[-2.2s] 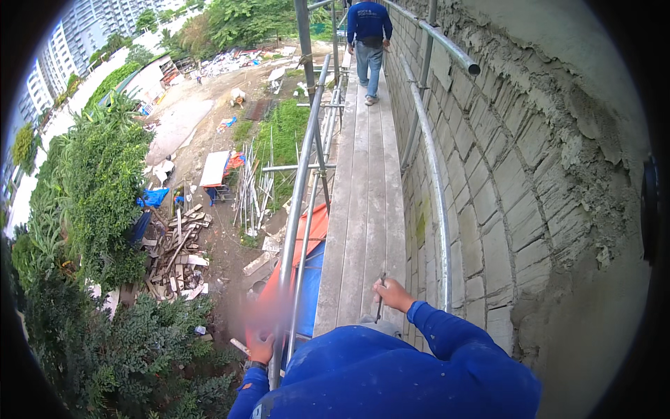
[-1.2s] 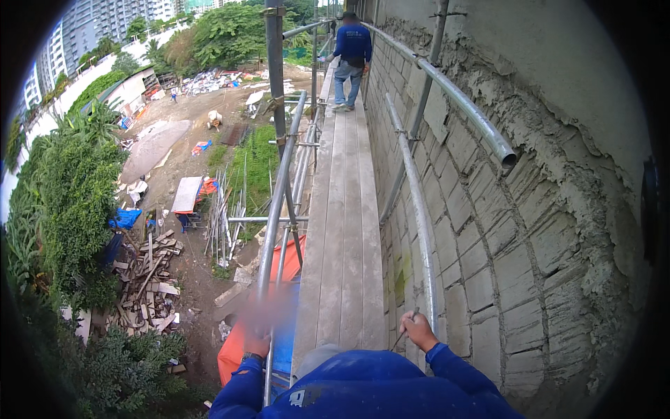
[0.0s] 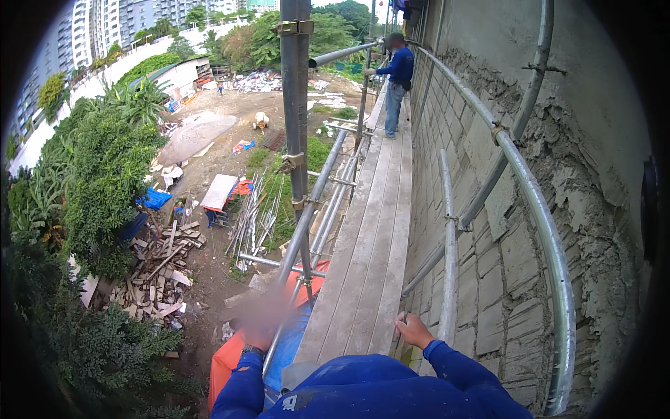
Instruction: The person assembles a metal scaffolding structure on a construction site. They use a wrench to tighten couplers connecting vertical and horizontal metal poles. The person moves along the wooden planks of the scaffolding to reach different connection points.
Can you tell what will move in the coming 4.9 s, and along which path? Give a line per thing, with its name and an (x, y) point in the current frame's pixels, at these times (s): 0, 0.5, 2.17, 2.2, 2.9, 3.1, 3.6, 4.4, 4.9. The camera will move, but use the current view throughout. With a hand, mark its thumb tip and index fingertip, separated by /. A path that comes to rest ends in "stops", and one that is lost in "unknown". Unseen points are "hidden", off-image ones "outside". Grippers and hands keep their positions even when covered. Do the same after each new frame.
metal wrench: (401, 328) (433, 305) (390, 221) (391, 215) (377, 118) (371, 167) (376, 178) (342, 207) (339, 215)
left hand: (277, 333)/(259, 316) (297, 281)/(283, 268) (298, 272)/(285, 269) (300, 271)/(287, 268) (293, 268)/(281, 264) (294, 267)/(282, 263) (292, 268)/(281, 265) (348, 213)/(345, 216) (342, 222)/(343, 225)
right hand: (397, 322)/(398, 326) (433, 298)/(430, 302) (383, 215)/(378, 214) (384, 211)/(380, 210) (376, 112)/(373, 109) (366, 162)/(363, 162) (370, 175)/(364, 174) (337, 202)/(337, 207) (337, 206)/(337, 210)

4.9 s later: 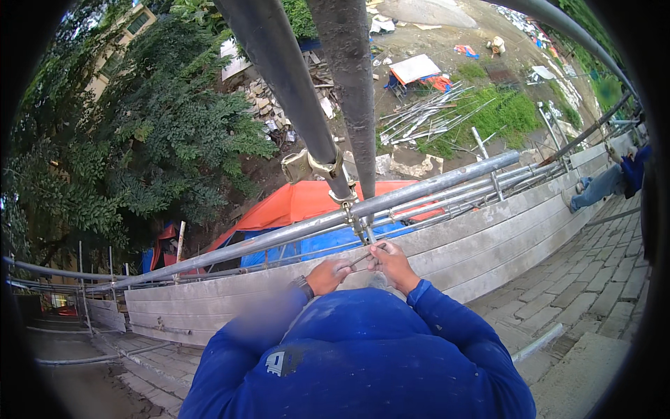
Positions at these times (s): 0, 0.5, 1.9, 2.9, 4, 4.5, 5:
metal wrench: (360, 259) (357, 263) (344, 252) (353, 242) (382, 205) (382, 206) (365, 216)
left hand: (348, 270)/(352, 271) (343, 275)/(346, 273) (330, 266)/(335, 256) (295, 251)/(297, 234) (278, 248)/(276, 233) (282, 244)/(279, 231) (284, 242)/(283, 230)
right hand: (372, 248)/(371, 250) (367, 252)/(368, 255) (367, 237)/(364, 238) (357, 240)/(356, 242) (386, 195)/(377, 202) (384, 196)/(377, 205) (367, 210)/(366, 213)

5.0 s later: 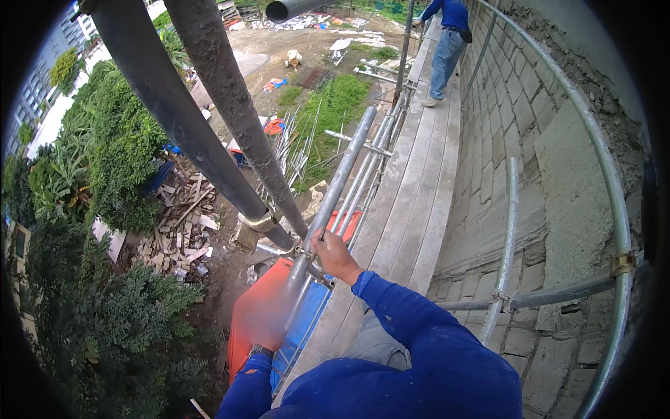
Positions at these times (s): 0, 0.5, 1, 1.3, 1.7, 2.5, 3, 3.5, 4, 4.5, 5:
metal wrench: (318, 242) (342, 234) (331, 242) (330, 235) (327, 236) (325, 255) (331, 235) (323, 236) (324, 238) (301, 291) (332, 236)
right hand: (316, 236)/(317, 239) (344, 222)/(341, 228) (339, 219)/(337, 224) (335, 214)/(331, 220) (336, 203)/(334, 211) (319, 251)/(328, 255) (343, 205)/(341, 217) (331, 204)/(332, 219) (332, 205)/(334, 216) (292, 298)/(300, 300) (337, 212)/(345, 221)

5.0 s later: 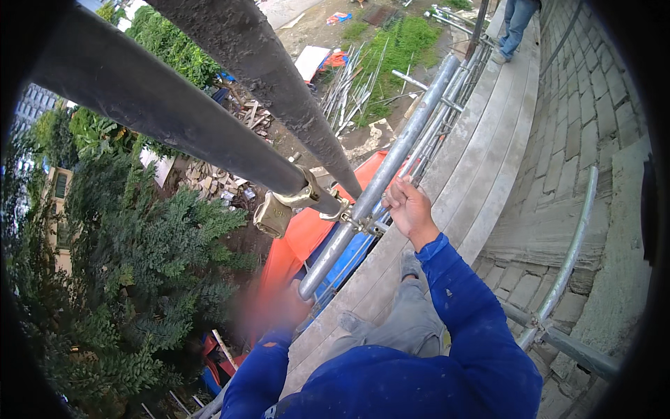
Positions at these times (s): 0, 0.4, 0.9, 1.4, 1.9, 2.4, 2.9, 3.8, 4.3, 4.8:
metal wrench: (387, 206) (385, 203) (387, 200) (363, 264) (385, 208) (382, 207) (365, 236) (380, 204) (363, 253) (384, 237)
right hand: (398, 179)/(406, 191) (395, 176)/(402, 186) (367, 199)/(374, 211) (350, 265)/(361, 272) (400, 176)/(402, 186) (372, 197)/(381, 213) (353, 240)/(364, 247) (397, 171)/(400, 189) (346, 270)/(360, 267) (379, 235)/(392, 240)

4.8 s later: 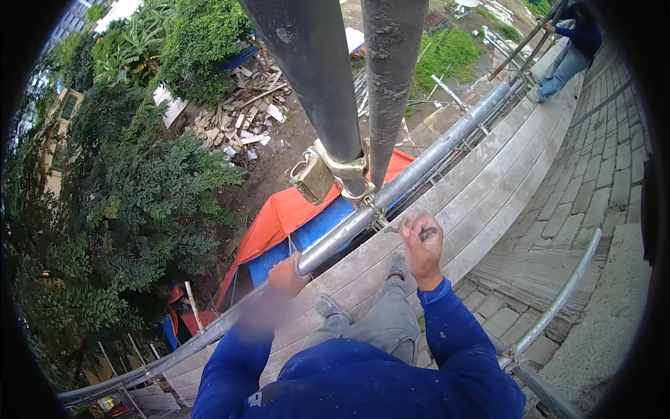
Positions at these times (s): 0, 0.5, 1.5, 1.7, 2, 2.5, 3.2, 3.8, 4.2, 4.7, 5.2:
metal wrench: (410, 233) (408, 203) (414, 204) (408, 202) (409, 201) (406, 233) (408, 204) (369, 254) (406, 202) (358, 259) (423, 230)
right hand: (406, 229)/(416, 238) (434, 169)/(434, 184) (436, 177)/(438, 185) (431, 167)/(434, 177) (431, 168)/(434, 183) (395, 236)/(404, 239) (438, 174)/(437, 184) (355, 260)/(364, 261) (430, 171)/(432, 179) (347, 274)/(344, 273) (420, 213)/(406, 221)

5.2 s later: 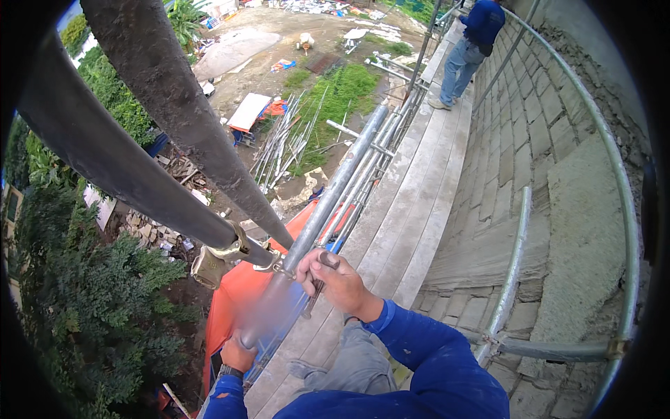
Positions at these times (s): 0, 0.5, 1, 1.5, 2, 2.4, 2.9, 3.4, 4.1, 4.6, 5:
metal wrench: (319, 281) (330, 260) (316, 257) (313, 258) (287, 312) (287, 321) (325, 252) (318, 253) (315, 256) (288, 319) (320, 260)
right hand: (309, 268)/(302, 279) (329, 253)/(328, 259) (323, 233)/(321, 238) (318, 231)/(317, 235) (288, 320)/(284, 318) (293, 330)/(286, 328) (334, 232)/(333, 236) (324, 228)/(324, 234) (325, 231)/(325, 236) (291, 336)/(288, 333) (324, 249)/(322, 255)

